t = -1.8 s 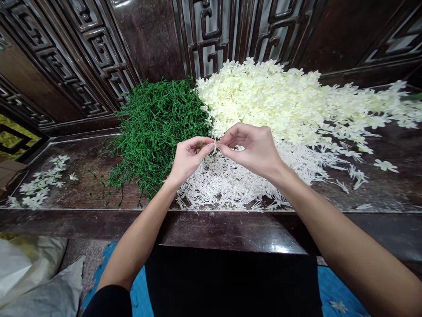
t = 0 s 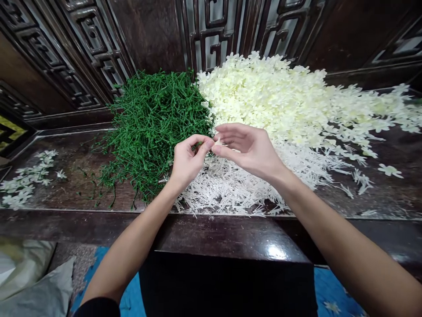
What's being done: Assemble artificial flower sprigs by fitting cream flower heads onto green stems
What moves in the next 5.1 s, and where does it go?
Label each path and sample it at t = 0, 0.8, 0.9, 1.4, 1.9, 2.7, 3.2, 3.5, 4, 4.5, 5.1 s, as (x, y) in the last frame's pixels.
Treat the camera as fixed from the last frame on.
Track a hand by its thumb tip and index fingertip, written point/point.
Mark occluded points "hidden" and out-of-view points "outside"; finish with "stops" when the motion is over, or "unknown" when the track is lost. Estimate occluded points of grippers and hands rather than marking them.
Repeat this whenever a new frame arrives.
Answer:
cream flower head: (217, 141) (224, 139) (223, 139) (222, 139) (220, 142) (222, 141) (221, 141) (220, 142) (219, 142) (199, 129) (198, 137)
green forked stem: hidden (209, 149) (211, 150) (215, 144) (214, 146) (216, 144) (215, 145) (215, 147) (217, 159) (200, 142) (199, 144)
left hand: (214, 141)/(213, 146) (209, 143)/(218, 131) (214, 147)/(219, 136) (213, 144)/(216, 143) (215, 144)/(214, 145) (213, 144)/(214, 145) (211, 145)/(214, 146) (209, 147)/(215, 147) (208, 146)/(215, 146) (199, 137)/(197, 136) (216, 137)/(205, 149)
right hand: (209, 156)/(210, 132) (221, 141)/(219, 142) (221, 141)/(220, 142) (220, 143)/(216, 145) (218, 145)/(212, 148) (220, 143)/(214, 148) (220, 144)/(218, 154) (219, 145)/(216, 153) (216, 147)/(215, 153) (238, 129)/(233, 131) (223, 147)/(223, 156)

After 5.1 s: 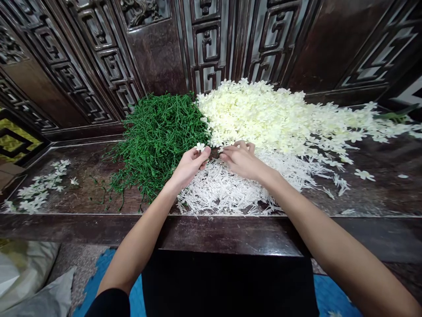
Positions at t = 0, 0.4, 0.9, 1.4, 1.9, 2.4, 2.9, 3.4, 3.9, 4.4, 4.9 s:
green forked stem: (200, 153) (197, 155) (195, 154) (194, 153) (194, 154) (195, 155) (195, 154) (192, 153) (197, 157) (196, 154) (201, 153)
left hand: (214, 147)/(206, 157) (217, 160)/(211, 154) (214, 154)/(208, 153) (213, 154)/(208, 152) (215, 156)/(210, 153) (216, 156)/(211, 156) (216, 155)/(213, 154) (213, 153)/(208, 154) (218, 159)/(213, 157) (215, 160)/(209, 148) (210, 155)/(206, 152)
right hand: (221, 155)/(222, 163) (216, 157)/(221, 153) (218, 170)/(217, 168) (224, 173)/(221, 174) (220, 157)/(216, 154) (219, 156)/(220, 158) (220, 154)/(225, 162) (217, 154)/(224, 157) (209, 165)/(208, 151) (216, 155)/(218, 153) (217, 154)/(217, 155)

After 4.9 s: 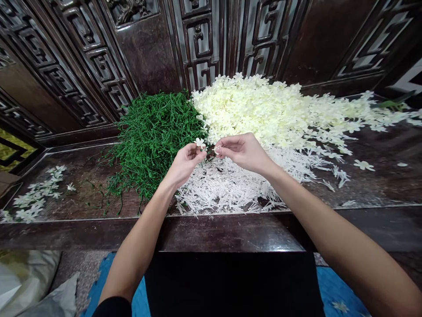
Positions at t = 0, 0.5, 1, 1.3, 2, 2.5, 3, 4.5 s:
cream flower head: (200, 143) (191, 141) (197, 147) (204, 147) (206, 151) (202, 148) (200, 145) (211, 146)
green forked stem: (197, 151) (205, 152) (208, 153) (210, 153) (209, 157) (210, 153) stops
left hand: (207, 153)/(203, 151) (208, 150)/(199, 149) (211, 150)/(209, 156) (215, 155)/(211, 152) (210, 155)/(207, 153) (214, 153)/(208, 153) (212, 149)/(207, 150) (212, 154)/(213, 155)
right hand: (214, 152)/(214, 153) (212, 155)/(213, 157) (210, 155)/(209, 157) (213, 152)/(210, 156) (214, 151)/(210, 158) (215, 151)/(207, 162) (210, 151)/(209, 152) (222, 137)/(223, 138)

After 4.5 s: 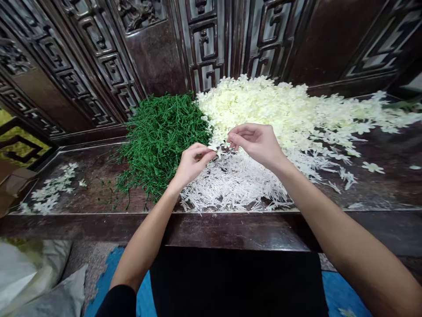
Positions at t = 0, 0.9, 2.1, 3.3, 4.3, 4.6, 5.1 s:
green forked stem: hidden hidden (61, 145) (209, 192) (207, 181) (209, 176) (213, 137)
bunch of assembled flower sprigs: (51, 189) (51, 189) (51, 189) (74, 192) (62, 188) (53, 189) (49, 194)
right hand: (226, 138)/(227, 138) (222, 151)/(221, 152) (217, 154)/(217, 156) (198, 194)/(200, 201) (199, 185)/(201, 187) (200, 191)/(196, 168) (217, 167)/(208, 129)

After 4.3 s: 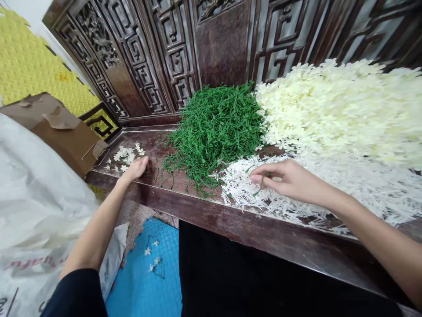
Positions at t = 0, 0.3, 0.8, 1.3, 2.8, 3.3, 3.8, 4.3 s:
green forked stem: (259, 177) (264, 172) (281, 129) (246, 136) (261, 143) (263, 144) (265, 146) (262, 147)
left hand: (149, 160)/(150, 164) (129, 158)/(129, 158) (278, 147)/(273, 134) (247, 133)/(242, 125) (266, 147)/(266, 145) (270, 147)/(267, 147) (277, 151)/(272, 151) (272, 151)/(272, 148)
right hand: (251, 179)/(248, 182) (253, 185)/(246, 161) (276, 164)/(273, 120) (296, 145)/(286, 143) (274, 154)/(270, 147) (283, 148)/(276, 143) (277, 153)/(275, 147) (290, 157)/(275, 153)

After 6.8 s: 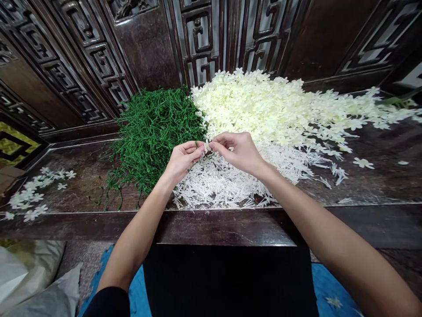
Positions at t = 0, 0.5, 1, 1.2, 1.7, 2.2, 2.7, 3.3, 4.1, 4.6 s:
green forked stem: (196, 144) (196, 144) (197, 145) (197, 144) (197, 145) (192, 145) (194, 146) (208, 151) (208, 150) (207, 147)
left hand: (209, 149)/(204, 147) (208, 148)/(204, 147) (209, 150)/(206, 147) (208, 150)/(205, 147) (209, 152)/(205, 147) (210, 150)/(203, 144) (212, 153)/(202, 145) (208, 151)/(210, 155) (207, 149)/(210, 154) (205, 148)/(210, 150)
right hand: (209, 145)/(209, 150) (209, 148)/(203, 153) (207, 151)/(203, 154) (208, 149)/(203, 152) (205, 149)/(203, 153) (203, 155)/(202, 154) (205, 159)/(204, 155) (211, 148)/(211, 151) (209, 148)/(209, 152) (210, 145)/(209, 149)

